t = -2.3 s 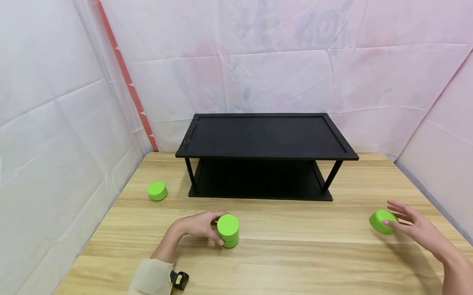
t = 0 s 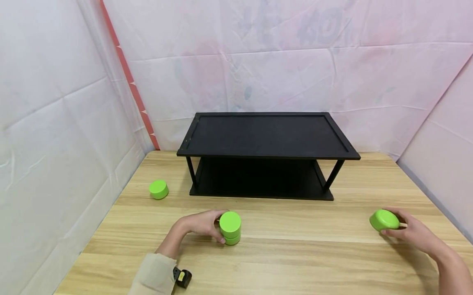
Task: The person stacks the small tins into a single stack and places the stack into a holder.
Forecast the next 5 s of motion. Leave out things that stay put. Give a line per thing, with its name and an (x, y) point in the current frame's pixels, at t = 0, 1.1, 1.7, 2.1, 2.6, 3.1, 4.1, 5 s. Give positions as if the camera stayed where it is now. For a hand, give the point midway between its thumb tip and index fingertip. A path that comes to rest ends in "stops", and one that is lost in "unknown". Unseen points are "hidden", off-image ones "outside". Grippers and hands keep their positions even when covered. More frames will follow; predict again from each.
round green tin: (384, 220) (391, 218) (385, 217) (384, 217) (383, 216) (380, 214) (358, 200) (323, 200)
left hand: (235, 235) (236, 234) (236, 233) (236, 231) (237, 231) (237, 230) (234, 227) (233, 225)
right hand: (392, 224) (395, 215) (395, 214) (393, 216) (391, 217) (389, 214) (366, 201) (327, 200)

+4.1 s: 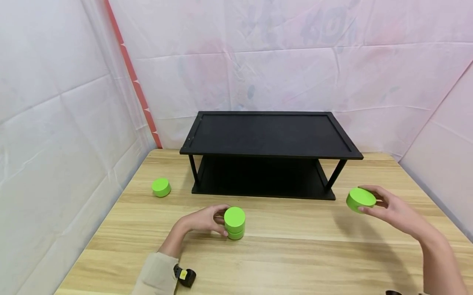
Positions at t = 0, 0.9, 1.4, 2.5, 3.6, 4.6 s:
round green tin: (361, 200) (326, 199) (317, 197) (303, 196) (292, 198) (279, 201)
right hand: (368, 201) (330, 199) (322, 198) (308, 196) (296, 200) (283, 202)

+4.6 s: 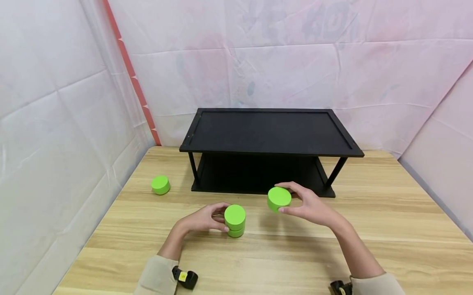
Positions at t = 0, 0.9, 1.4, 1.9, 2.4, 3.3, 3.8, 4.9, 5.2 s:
round green tin: (279, 199) (268, 202) (265, 202) (260, 203) (252, 202) (236, 207) stops
right hand: (284, 200) (271, 204) (267, 204) (261, 205) (254, 204) (237, 210) (237, 212) (242, 213) (245, 222)

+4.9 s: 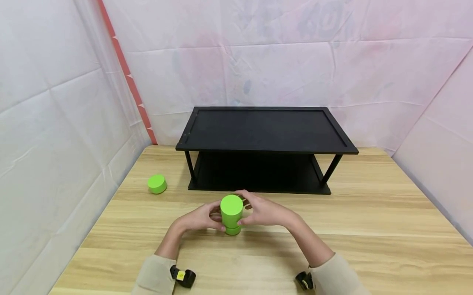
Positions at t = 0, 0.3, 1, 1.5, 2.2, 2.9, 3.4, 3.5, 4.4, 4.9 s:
stack of two green tins: (232, 226) (232, 226) (232, 225) (234, 223) (244, 214) (253, 210) (255, 210) stops
round green tin: (231, 208) (231, 208) (232, 208) (234, 206) (244, 198) (253, 194) (256, 194) (256, 193) stops
left hand: (233, 218) (233, 219) (234, 219) (236, 216) (244, 208) (254, 206) (257, 206) stops
right hand: (239, 211) (242, 220) (239, 220) (241, 218) (260, 201) (262, 203) (263, 204) stops

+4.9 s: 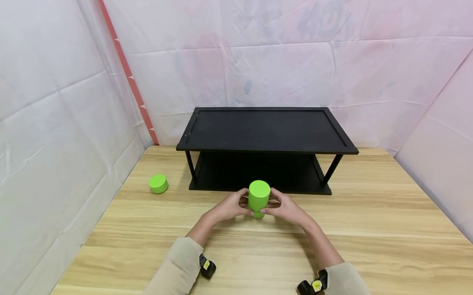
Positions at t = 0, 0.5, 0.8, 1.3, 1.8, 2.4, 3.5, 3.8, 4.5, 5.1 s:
left hand: (259, 205) (248, 200) (234, 194) (200, 181) (163, 175) (156, 182) (157, 184) (157, 185) (157, 184) (161, 179)

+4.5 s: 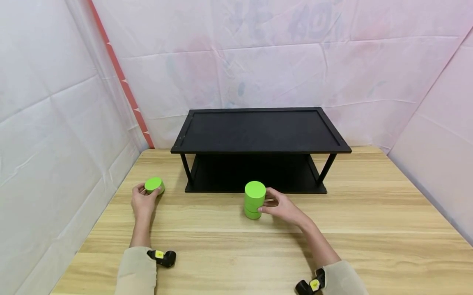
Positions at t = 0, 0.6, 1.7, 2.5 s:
round green tin: (154, 186) (159, 182) (170, 180) (180, 180)
left hand: (152, 187) (156, 182) (168, 180) (179, 180)

